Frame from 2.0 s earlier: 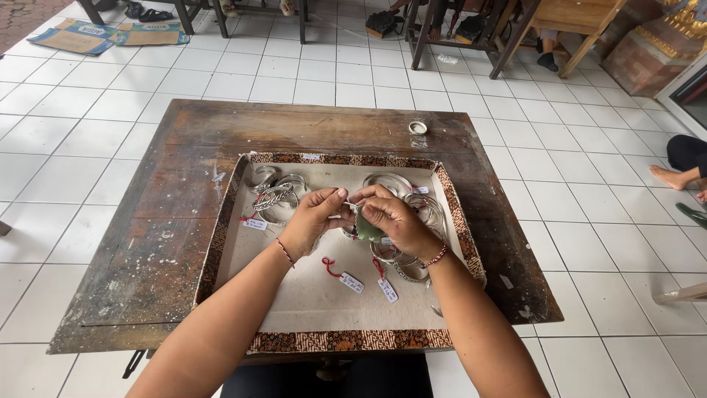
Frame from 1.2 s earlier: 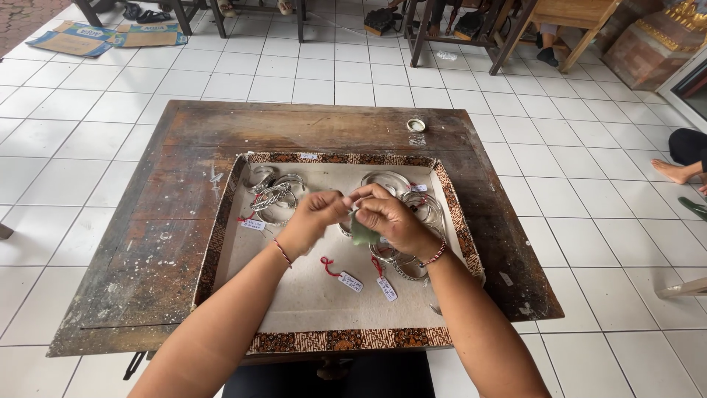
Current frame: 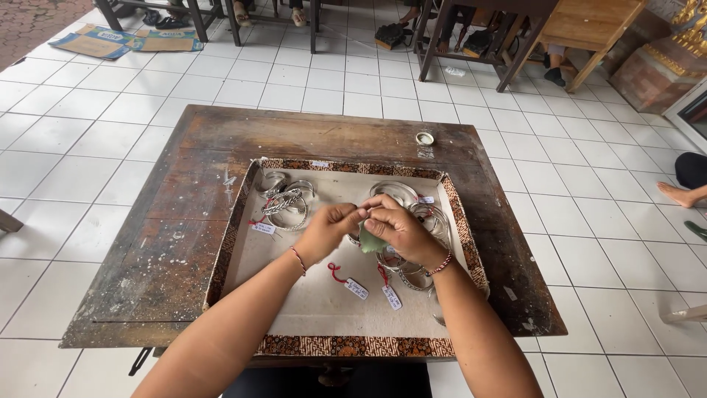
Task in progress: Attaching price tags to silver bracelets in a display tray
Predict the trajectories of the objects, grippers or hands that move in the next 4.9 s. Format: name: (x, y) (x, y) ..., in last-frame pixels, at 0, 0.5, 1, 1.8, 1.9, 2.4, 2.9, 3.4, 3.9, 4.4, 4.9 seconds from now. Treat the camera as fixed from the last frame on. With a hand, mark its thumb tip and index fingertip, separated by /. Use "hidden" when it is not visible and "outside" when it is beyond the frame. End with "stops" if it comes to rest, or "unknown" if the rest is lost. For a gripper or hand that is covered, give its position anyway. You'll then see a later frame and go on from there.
silver bangle bracelet: (363, 214) (360, 214) (359, 216) (345, 205) (342, 201) (358, 207) (353, 201) (352, 208) (348, 208) (355, 214) (354, 212)
green polishing cloth: (371, 239) (374, 236) (374, 238) (357, 227) (354, 222) (369, 231) (370, 223) (381, 222) (363, 235) stops
left hand: (366, 210)/(357, 225) (356, 201)/(353, 216) (356, 202)/(351, 220) (344, 192)/(336, 210) (342, 189)/(335, 206) (363, 208)/(352, 225) (340, 185)/(346, 203) (337, 184)/(359, 196) (333, 180)/(334, 213) (356, 198)/(347, 228) (358, 190)/(370, 216)
right hand: (365, 221)/(370, 236) (367, 218)/(370, 234) (367, 221)/(373, 236) (344, 210)/(358, 226) (345, 200)/(357, 220) (357, 214)/(360, 228) (368, 204)/(370, 217) (382, 199)/(371, 223) (360, 215)/(361, 235) (358, 218)/(357, 232) (358, 213)/(361, 237)

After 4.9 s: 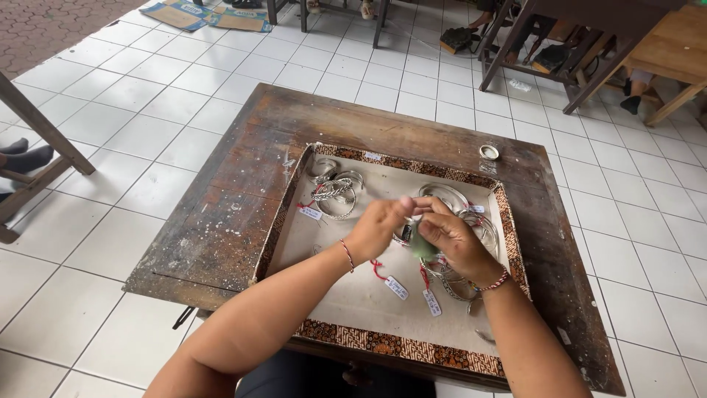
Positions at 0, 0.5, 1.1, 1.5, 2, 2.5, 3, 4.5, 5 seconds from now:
green polishing cloth: (422, 243) (418, 243) (422, 245) (427, 243) (420, 233) (429, 236) (424, 239) (408, 245) (408, 247)
left hand: (423, 195)/(427, 224) (413, 203)/(397, 230) (421, 214)/(407, 235) (423, 214)/(406, 231) (414, 192)/(418, 204) (403, 182)/(409, 209) (404, 187)/(404, 208) (409, 212)/(404, 223) (411, 215)/(402, 228)
right hand: (420, 219)/(416, 243) (414, 223)/(408, 237) (420, 222)/(406, 238) (426, 217)/(407, 228) (424, 212)/(424, 233) (431, 214)/(431, 237) (422, 214)/(422, 239) (406, 229)/(415, 244) (405, 232)/(412, 244)

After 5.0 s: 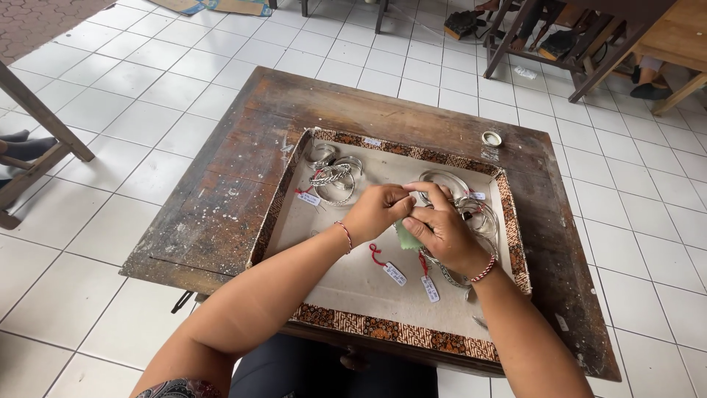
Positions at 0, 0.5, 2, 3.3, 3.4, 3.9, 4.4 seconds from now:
green polishing cloth: (408, 234) (422, 215) (417, 222) stops
left hand: (411, 202)/(403, 215) (399, 172)/(413, 190) (401, 174)/(400, 174) (406, 178)/(410, 178) (412, 184)/(412, 182) stops
right hand: (405, 219)/(413, 231) (426, 195)/(424, 209) (419, 204)/(411, 215) (415, 206)/(418, 214) stops

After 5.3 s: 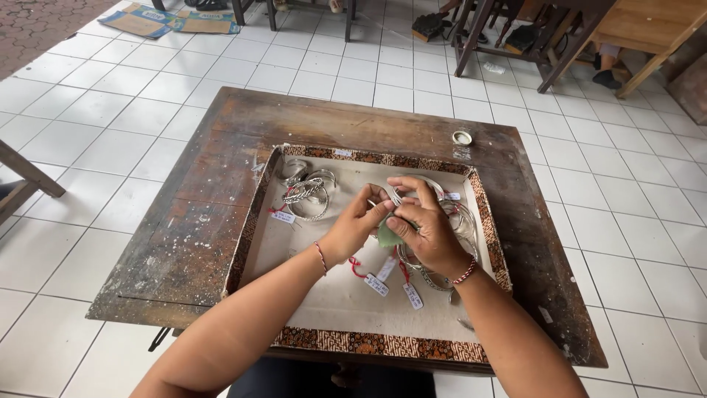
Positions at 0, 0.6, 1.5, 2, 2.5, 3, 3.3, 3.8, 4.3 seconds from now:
left hand: (391, 202)/(388, 201) (390, 200)/(390, 200) (387, 200)/(389, 201) (392, 203)/(390, 202) (384, 199)/(387, 201) (371, 187)/(382, 196) (385, 204)/(385, 203) (377, 198)/(380, 202) (386, 203)/(386, 203)

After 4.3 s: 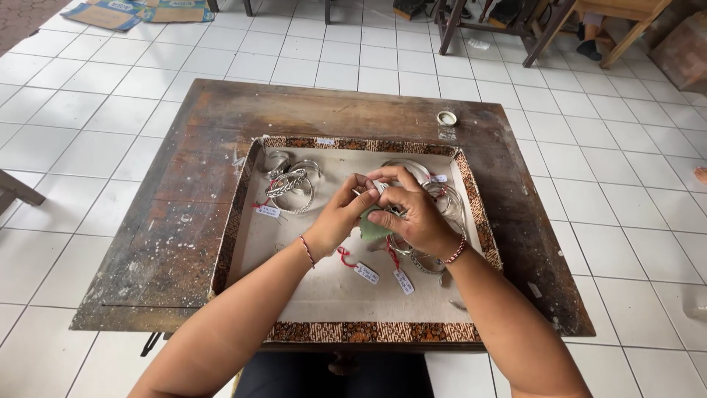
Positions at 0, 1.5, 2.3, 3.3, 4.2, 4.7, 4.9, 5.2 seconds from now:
silver bangle bracelet: (376, 189) (367, 193) (378, 189) (364, 196) stops
left hand: (370, 190)/(370, 190) (353, 173)/(370, 180) (374, 190)/(373, 191) (355, 175)/(365, 182) (352, 176)/(363, 183) (352, 173)/(365, 181) (360, 179)/(369, 183) (354, 174)/(367, 180)

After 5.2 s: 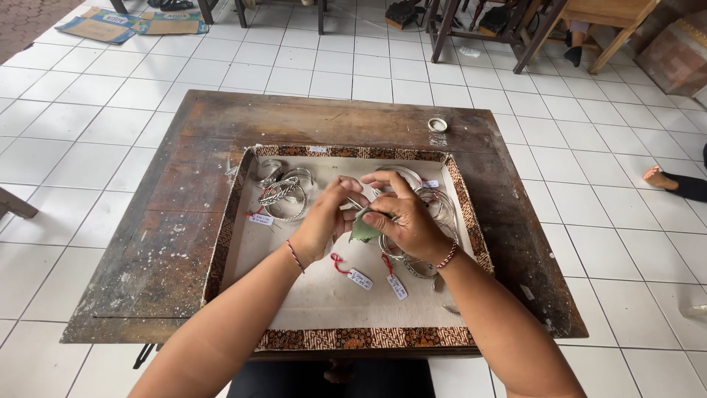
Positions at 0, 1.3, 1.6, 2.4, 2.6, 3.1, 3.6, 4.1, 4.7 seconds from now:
left hand: (347, 182)/(360, 187) (363, 194)/(365, 195) (337, 177)/(354, 186) (338, 176)/(362, 183) (346, 180)/(362, 187) (344, 178)/(361, 180) (362, 187)/(364, 188) (348, 180)/(365, 190) (357, 185)/(365, 192)

